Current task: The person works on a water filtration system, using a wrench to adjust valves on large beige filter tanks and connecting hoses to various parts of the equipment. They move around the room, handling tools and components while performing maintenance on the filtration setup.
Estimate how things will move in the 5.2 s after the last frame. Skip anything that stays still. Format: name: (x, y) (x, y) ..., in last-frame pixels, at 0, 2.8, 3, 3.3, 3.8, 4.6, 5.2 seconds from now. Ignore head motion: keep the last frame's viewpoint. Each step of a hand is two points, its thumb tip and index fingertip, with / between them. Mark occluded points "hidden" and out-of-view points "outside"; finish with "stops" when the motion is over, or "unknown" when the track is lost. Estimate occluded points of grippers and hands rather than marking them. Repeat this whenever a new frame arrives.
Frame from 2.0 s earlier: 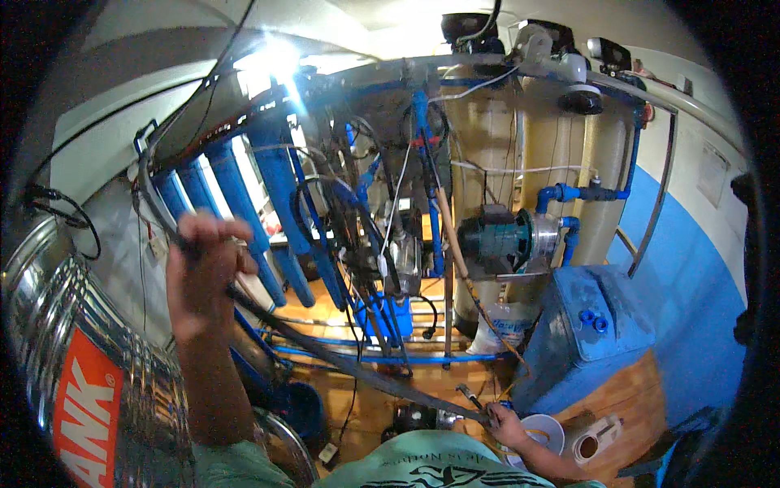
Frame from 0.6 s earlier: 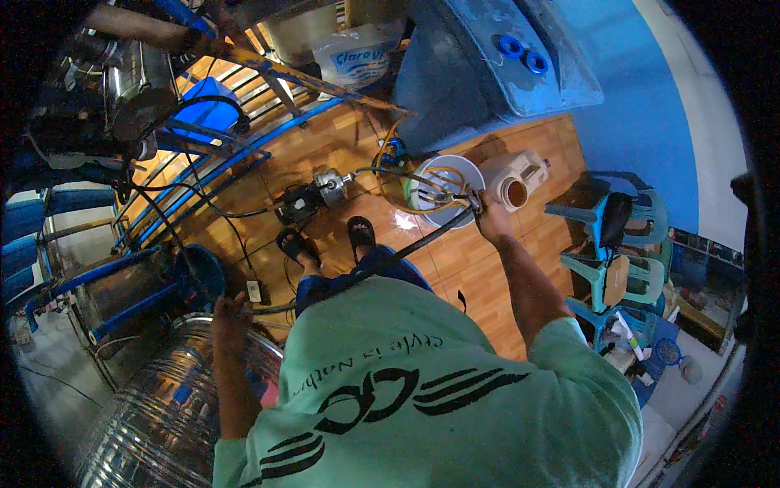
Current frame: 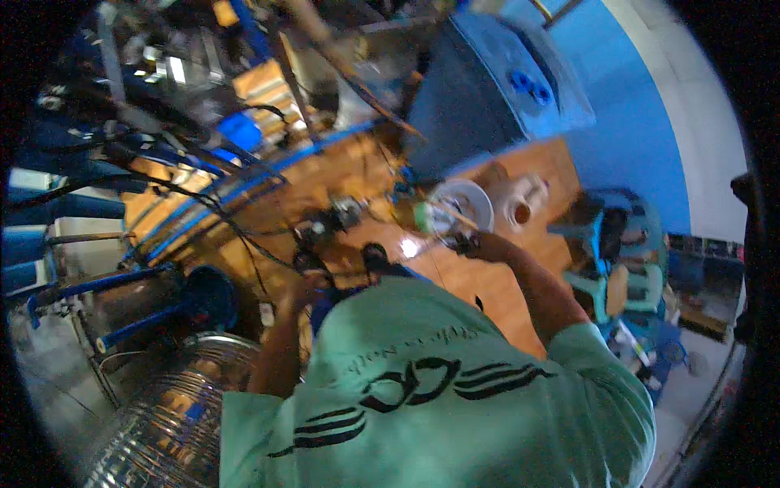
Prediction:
right hand: (467, 261)/(463, 251) (165, 162)/(185, 118) (159, 140)/(162, 116) (161, 128)/(167, 120) unknown

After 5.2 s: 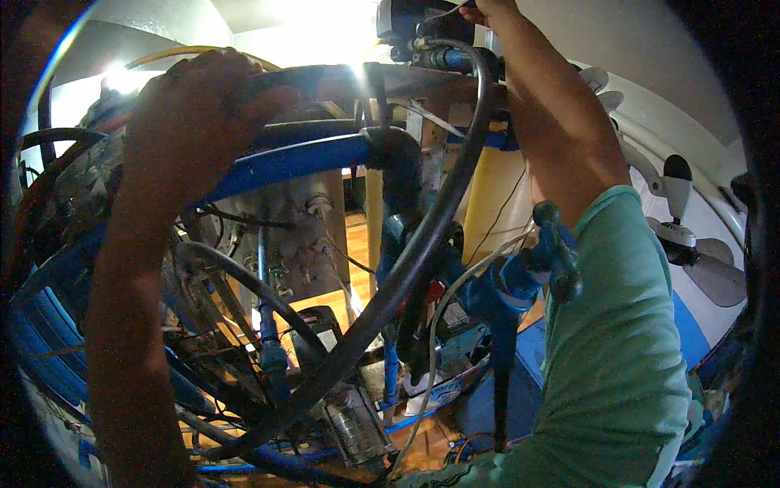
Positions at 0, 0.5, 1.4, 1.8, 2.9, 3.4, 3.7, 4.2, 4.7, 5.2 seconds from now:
black hose with metal end fittings: (392, 296) (392, 296) (392, 296) (392, 296) (432, 316) (404, 285) (405, 290) (395, 287) (400, 291) (397, 296)
large adjustable wrench: (444, 15) (443, 13) hidden hidden (256, 6) outside outside outside stops
left hand: (284, 95)/(251, 81) (279, 95)/(240, 77) (283, 110)/(254, 69) (297, 52)/outside (247, 57)/(251, 33) (261, 38)/(230, 70) (263, 39)/(234, 68) (260, 38)/(230, 72) (265, 36)/(234, 68) (263, 45)/(237, 61)
right hand: outside outside (385, 7)/outside outside (426, 56)/(436, 42) (418, 48)/(436, 42) (421, 52)/(432, 48) (409, 41)/(425, 38) (411, 33)/(425, 33) (416, 43)/(430, 40)

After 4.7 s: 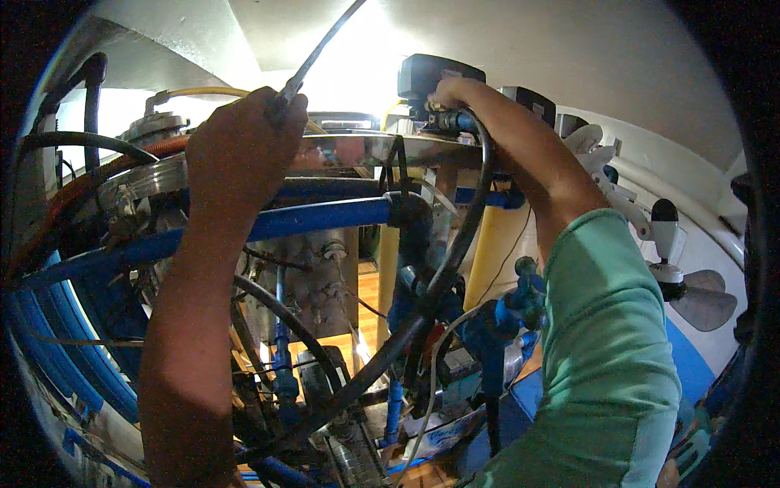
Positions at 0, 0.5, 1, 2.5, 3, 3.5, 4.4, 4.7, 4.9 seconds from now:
black hose with metal end fittings: (402, 335) (400, 340) (406, 347) (389, 345) (392, 342) outside outside outside outside
large adjustable wrench: (312, 55) (311, 60) (310, 63) (290, 65) (306, 58) (163, 172) outside outside outside
left hand: (300, 99)/(271, 122) (298, 108)/(275, 117) (301, 105)/(271, 119) (267, 114)/(264, 108) (285, 120)/(281, 106) (187, 349)/(204, 299) outside outside outside
right hand: (422, 92)/(434, 92) (425, 103)/(438, 99) (422, 72)/(439, 85) (434, 105)/(443, 98) (453, 24)/(453, 37) (710, 223)/(664, 196) outside/(545, 480) (601, 461)/(590, 453) (621, 433)/(611, 431)

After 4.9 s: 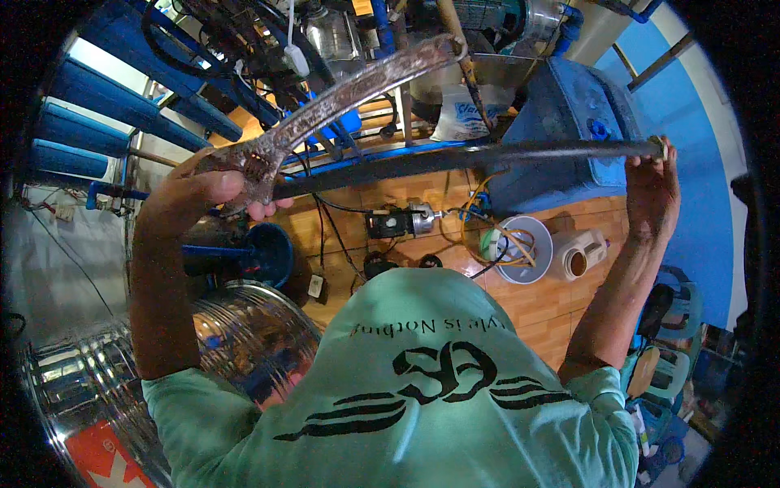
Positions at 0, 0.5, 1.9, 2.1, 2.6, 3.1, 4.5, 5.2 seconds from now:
black hose with metal end fittings: (451, 159) (428, 218) (591, 312) (577, 327) (515, 336) (510, 321) (613, 139) (681, 291)
large adjustable wrench: (329, 107) (289, 162) (462, 190) (449, 183) (415, 260) (417, 262) (381, 245) (595, 276)
left hand: (228, 177)/(271, 173) (229, 204)/(248, 203) (404, 177)/(393, 156) (349, 168)/(365, 158) (403, 216)/(405, 211) (406, 225)/(409, 222) (351, 232)/(355, 237) (565, 195)/(577, 215)
right hand: (674, 154)/(662, 137) (704, 212)/(701, 210) (702, 248)/(698, 242) (680, 285)/(677, 282) (614, 328)/(607, 328) (599, 303)/(595, 307) (674, 298)/(671, 307) (638, 324)/(636, 321)

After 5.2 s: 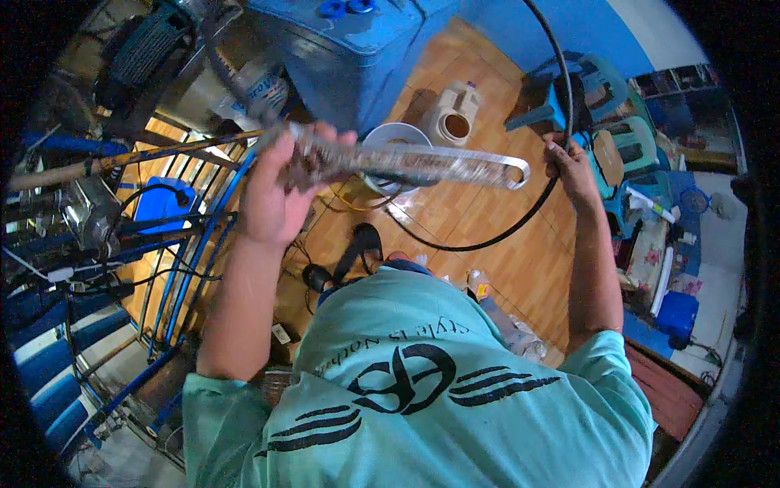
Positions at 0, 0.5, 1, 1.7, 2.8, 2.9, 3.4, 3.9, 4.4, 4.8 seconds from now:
black hose with metal end fittings: (563, 73) (526, 105) (599, 91) (615, 353) (527, 213) (521, 209) (553, 158) (549, 182) (535, 151) (562, 190)
large adjustable wrench: (408, 163) (716, 125) (359, 222) (439, 234) (333, 190) (353, 194) (432, 213) (383, 164) (358, 178) (382, 197)
right hand: (551, 142)/(545, 140) (495, 201)/(490, 188) (608, 200)/(599, 188) (716, 297)/(703, 285) (513, 207)/(507, 214) (509, 209)/(506, 216) (474, 213)/(478, 217) (567, 237)/(570, 235) (661, 268)/(663, 261) (685, 234)/(683, 224)

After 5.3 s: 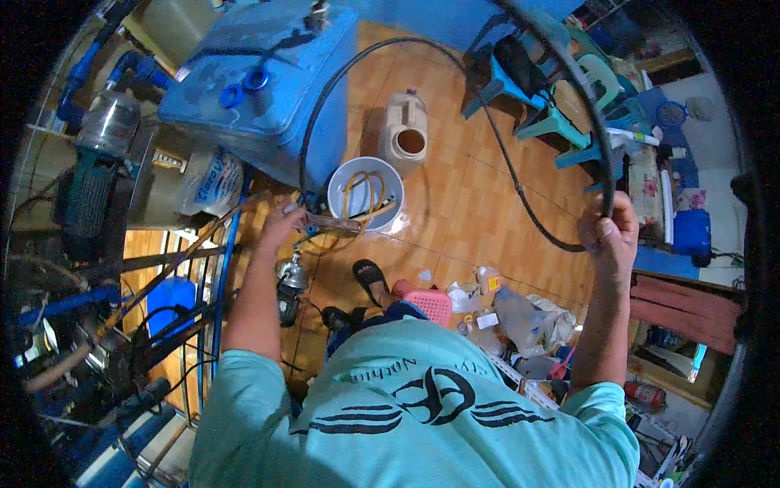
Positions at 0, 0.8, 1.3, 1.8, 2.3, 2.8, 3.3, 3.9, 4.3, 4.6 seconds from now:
black hose with metal end fittings: (494, 128) (499, 220) (370, 291) (378, 264) (382, 172) (210, 207) (236, 318) (154, 403) (175, 466) (199, 395)
large adjustable wrench: (327, 222) (429, 96) (352, 241) (324, 121) (206, 207) (143, 248) (61, 203) (62, 253) (62, 252) (46, 257)
left hand: (300, 211)/(295, 202) (318, 92)/(340, 100) (313, 244)/(326, 231) (327, 337)/(314, 337) (283, 356)/(292, 354) (261, 361)/(248, 334) (210, 340)/(178, 280) outside/(250, 463) (176, 481)/(159, 431) (117, 370)/(123, 341)
right hand: (603, 222)/(596, 199) (449, 282)/(443, 266) (405, 260)/(385, 246) (286, 127)/(271, 133) (200, 182)/(184, 221) (146, 277)/(149, 264) (80, 237)/(75, 228) (73, 259)/(68, 254) (70, 257)/(62, 252) (58, 265)/(59, 259)

